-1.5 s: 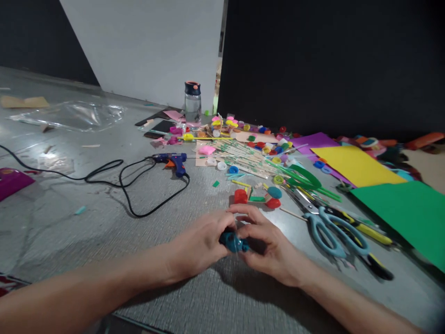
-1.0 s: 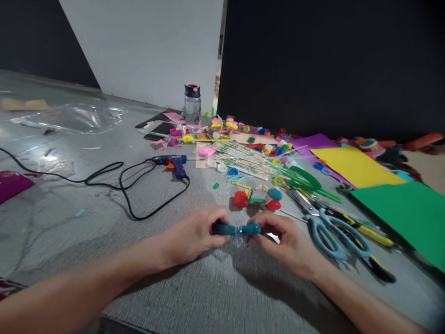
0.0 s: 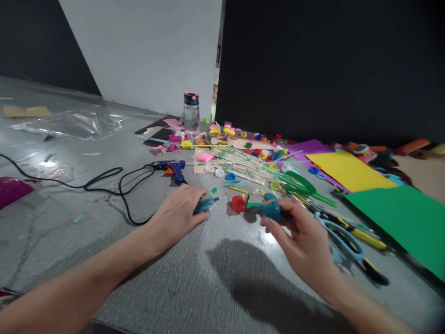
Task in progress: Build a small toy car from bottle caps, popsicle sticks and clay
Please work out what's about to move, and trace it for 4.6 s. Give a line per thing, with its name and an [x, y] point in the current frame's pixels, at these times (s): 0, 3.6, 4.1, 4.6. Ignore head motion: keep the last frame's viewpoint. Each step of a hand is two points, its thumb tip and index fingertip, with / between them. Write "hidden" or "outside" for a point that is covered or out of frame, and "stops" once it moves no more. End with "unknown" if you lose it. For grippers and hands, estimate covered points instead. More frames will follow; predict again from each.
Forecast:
teal clay disc: [272, 211] hidden hidden [279, 261]
left hand: [209, 211]/[209, 199] [265, 198]/[288, 191] [266, 182]/[289, 170] unknown

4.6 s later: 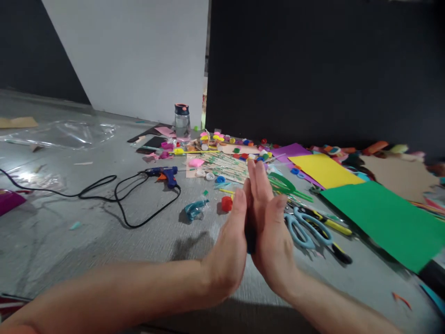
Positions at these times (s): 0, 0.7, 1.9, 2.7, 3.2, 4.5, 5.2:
teal clay disc: [251, 241] [271, 241] [270, 220] [268, 214] [269, 209] [285, 200] [269, 196]
stick toy car frame with red and teal wheels: [227, 203] [227, 203] [227, 203] [227, 203] [227, 203] [227, 203] [263, 199]
right hand: [280, 197]/[259, 162] [316, 193]/[264, 161] [307, 178]/[279, 151] [267, 215]/[266, 217] [269, 216]/[269, 220] [288, 198]/[289, 200] [269, 193]/[273, 196]

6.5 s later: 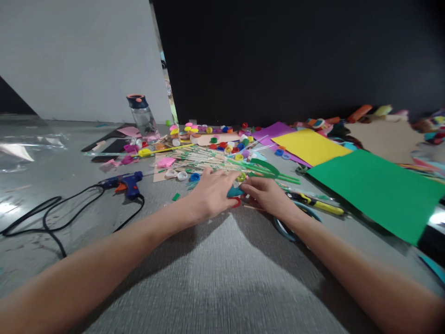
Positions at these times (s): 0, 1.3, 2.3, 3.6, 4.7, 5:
left hand: [240, 200]/[241, 180] [234, 197]/[242, 181] [232, 197]/[239, 185] [230, 197]/[232, 192] [231, 197]/[231, 196] [229, 198]/[231, 195]
right hand: [239, 186]/[244, 195] [240, 196]/[240, 195] [240, 194]/[238, 193] [241, 199]/[235, 194] [240, 200]/[235, 194] [244, 196]/[239, 192]

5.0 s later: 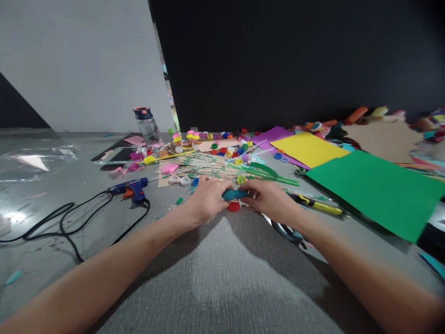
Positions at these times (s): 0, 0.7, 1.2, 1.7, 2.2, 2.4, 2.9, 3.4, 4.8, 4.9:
teal clay disc: [241, 194] [233, 238] [235, 241] stops
stick toy car frame with red and teal wheels: [229, 200] [215, 215] [217, 220] [218, 221] [215, 220] [217, 220] stops
left hand: [230, 201]/[232, 198] [217, 214]/[219, 209] [220, 219]/[224, 212] [220, 219]/[223, 215] [217, 218]/[221, 211] [219, 218]/[223, 212] [221, 220]/[225, 213] [221, 221]/[223, 212] [220, 221]/[222, 206] [220, 221]/[223, 208]
right hand: [244, 198]/[239, 195] [232, 244]/[237, 241] [229, 222]/[227, 221] [232, 223]/[228, 222] [226, 218]/[227, 220] [226, 222]/[227, 223] [228, 223]/[237, 227] [228, 219]/[237, 223] [233, 222]/[236, 223] [230, 224]/[236, 225]

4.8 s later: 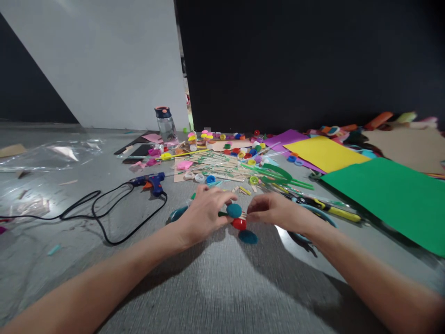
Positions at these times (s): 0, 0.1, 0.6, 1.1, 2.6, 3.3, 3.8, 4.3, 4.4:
stick toy car frame with red and teal wheels: [233, 216] [233, 216] [232, 215] [229, 212] [217, 216] [215, 203] [218, 201] [214, 203] [214, 203]
left hand: [235, 216]/[237, 202] [235, 215]/[238, 203] [235, 215]/[238, 206] [229, 210]/[234, 202] [212, 205]/[213, 191] [203, 201]/[205, 194] [210, 206]/[206, 194] [209, 201]/[204, 194] [208, 198]/[202, 193]
right hand: [247, 217]/[250, 218] [245, 219]/[250, 221] [240, 215]/[252, 220] [246, 214]/[256, 217] [242, 215]/[240, 209] [227, 223]/[231, 222] [237, 213]/[236, 208] stops

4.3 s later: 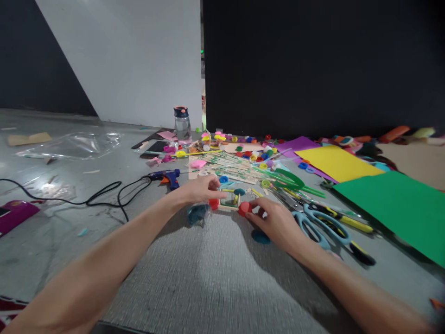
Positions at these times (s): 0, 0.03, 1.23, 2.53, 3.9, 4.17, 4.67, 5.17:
stick toy car frame with red and teal wheels: [229, 201] [229, 201] [232, 206] [219, 208] [209, 213] [201, 209] [176, 194] [139, 177]
blue hot glue gun: [168, 176] [168, 176] [168, 176] [168, 176] [168, 176] [168, 176] [190, 160] [212, 143]
left hand: [226, 199]/[219, 192] [225, 196]/[218, 191] [227, 210]/[223, 209] [216, 186]/[220, 190] [210, 186]/[213, 197] [199, 181]/[207, 190] [174, 165]/[181, 182] [122, 147]/[140, 158]
right hand: [248, 212]/[248, 210] [248, 212]/[248, 209] [246, 213]/[245, 208] [232, 227]/[238, 228] [236, 197]/[223, 195] [217, 164]/[217, 170] unknown

